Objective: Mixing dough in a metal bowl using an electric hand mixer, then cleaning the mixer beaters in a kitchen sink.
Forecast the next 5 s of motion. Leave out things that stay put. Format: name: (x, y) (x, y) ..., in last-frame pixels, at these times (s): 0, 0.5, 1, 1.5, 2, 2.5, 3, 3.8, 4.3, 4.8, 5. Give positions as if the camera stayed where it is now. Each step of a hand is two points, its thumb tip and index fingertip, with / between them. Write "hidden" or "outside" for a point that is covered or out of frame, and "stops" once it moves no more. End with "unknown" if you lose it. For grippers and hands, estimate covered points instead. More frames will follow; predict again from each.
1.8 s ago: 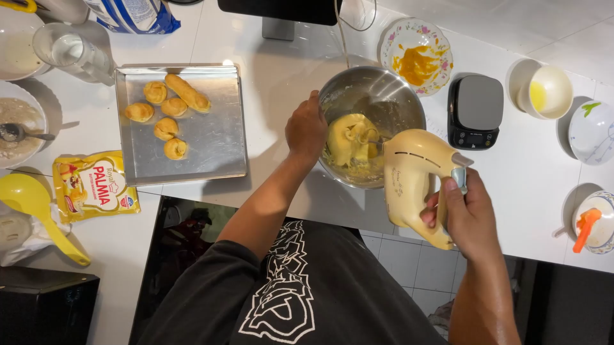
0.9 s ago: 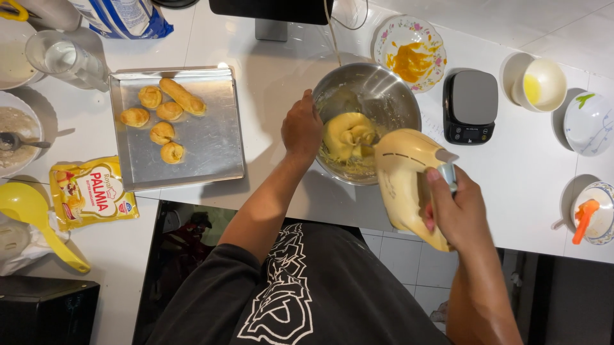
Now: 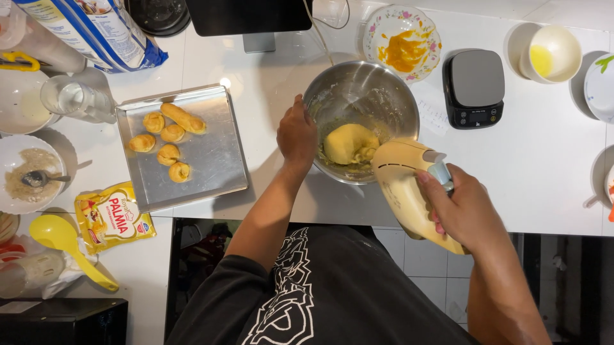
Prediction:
cream electric hand mixer: (411, 187) (418, 174) (389, 166) (414, 181) (387, 159) (413, 184) (392, 174) (396, 173) (395, 170) stops
lump of yellow dough: (349, 144) (348, 137) (344, 136) (346, 135) (337, 133) (345, 143) (337, 140) stops
right hand: (421, 172)/(426, 195) (438, 159)/(439, 187) (388, 157)/(407, 174) (428, 168)/(435, 196) (389, 140)/(399, 161) (422, 165)/(425, 186) (395, 159)/(403, 175) (407, 157)/(415, 178) (405, 153)/(412, 174) (402, 150)/(411, 171) (404, 149)/(411, 167)

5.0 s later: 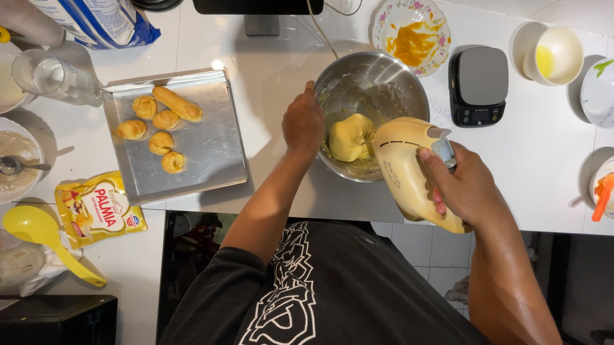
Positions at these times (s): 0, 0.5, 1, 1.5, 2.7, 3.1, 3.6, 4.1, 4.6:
cream electric hand mixer: (411, 169) (410, 165) (412, 160) (410, 151) (405, 139) (403, 138) (414, 143) (428, 187) (422, 171)
right hand: (423, 151)/(427, 170) (422, 145)/(425, 168) (422, 138)/(426, 161) (422, 127)/(426, 151) (413, 116)/(426, 144) (412, 116)/(422, 142) (427, 125)/(431, 148) (441, 175)/(441, 194) (434, 155)/(440, 178)

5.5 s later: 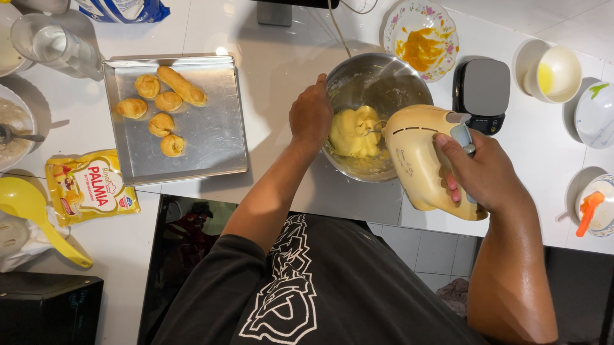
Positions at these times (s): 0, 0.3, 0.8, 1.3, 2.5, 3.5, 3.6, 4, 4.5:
cream electric hand mixer: (424, 158) (426, 159) (425, 144) (416, 148) (431, 178) (431, 185) (425, 187) (419, 168) (427, 158)
right hand: (438, 137)/(443, 159) (442, 137)/(448, 164) (440, 120)/(441, 144) (430, 126)/(439, 176) (453, 152)/(453, 205) (450, 166)/(455, 207) (439, 168)/(444, 203) (434, 145)/(438, 183) (464, 134)/(463, 115)

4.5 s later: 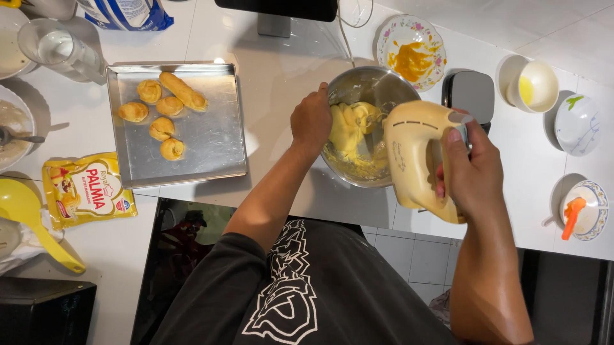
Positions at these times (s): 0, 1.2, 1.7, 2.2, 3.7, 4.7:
cream electric hand mixer: (422, 156) (429, 172) (411, 168) (433, 182) (411, 163) (414, 167)
steel mixing bowl: (371, 127) (374, 136) stops
lump of yellow dough: (353, 128) (356, 137) (355, 137) (357, 139) (356, 142) (357, 145)
left hand: (322, 102)/(323, 88) (322, 111)/(328, 89) (329, 110)/(332, 96) stops
right hand: (455, 132)/(454, 116) (455, 145)/(446, 134) (435, 146)/(434, 128) (464, 157)/(460, 145) (427, 140)/(431, 123) (440, 138)/(441, 124)

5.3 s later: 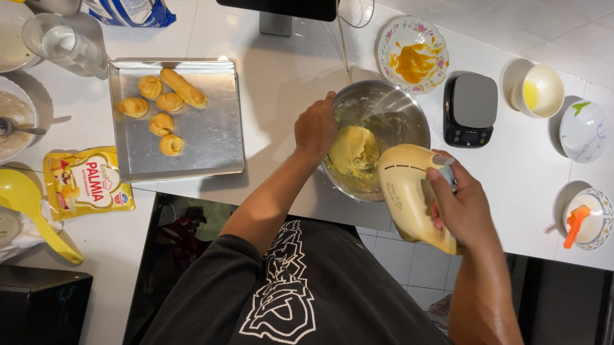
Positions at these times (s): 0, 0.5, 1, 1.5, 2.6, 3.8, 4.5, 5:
cream electric hand mixer: (414, 194) (433, 183) (417, 177) (431, 200) (429, 183) (419, 186) (419, 195) (434, 206)
lump of yellow dough: (352, 149) (353, 148) (355, 151) (361, 160) stops
right hand: (431, 172)/(425, 156) (459, 159)/(448, 154) (432, 155)/(440, 141) (447, 180)/(439, 166) (450, 156)/(450, 133) (436, 162)/(433, 145) (432, 175)/(431, 158) (456, 184)/(451, 167)

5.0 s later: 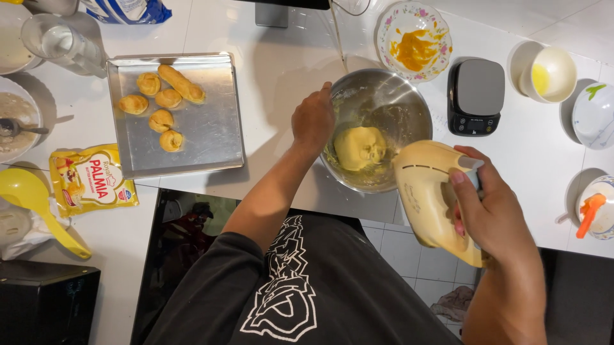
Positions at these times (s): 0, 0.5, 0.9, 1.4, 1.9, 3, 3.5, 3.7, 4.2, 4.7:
cream electric hand mixer: (434, 196) (420, 176) (429, 196) (433, 181) (421, 182) (438, 209) (416, 188) (430, 204) (426, 188) (418, 185)
lump of yellow dough: (360, 149) (361, 141) (375, 148) (368, 139) (363, 144) (360, 152) (357, 149) (361, 155) (356, 149) (356, 148)
right hand: (456, 172)/(452, 155) (436, 153)/(434, 129) (437, 181)/(432, 155) (450, 162)/(445, 141) (439, 155)/(434, 142) (463, 187)/(459, 170) (427, 168)/(429, 146) (441, 189)/(440, 163) (447, 165)/(446, 150) (432, 158)/(430, 145)

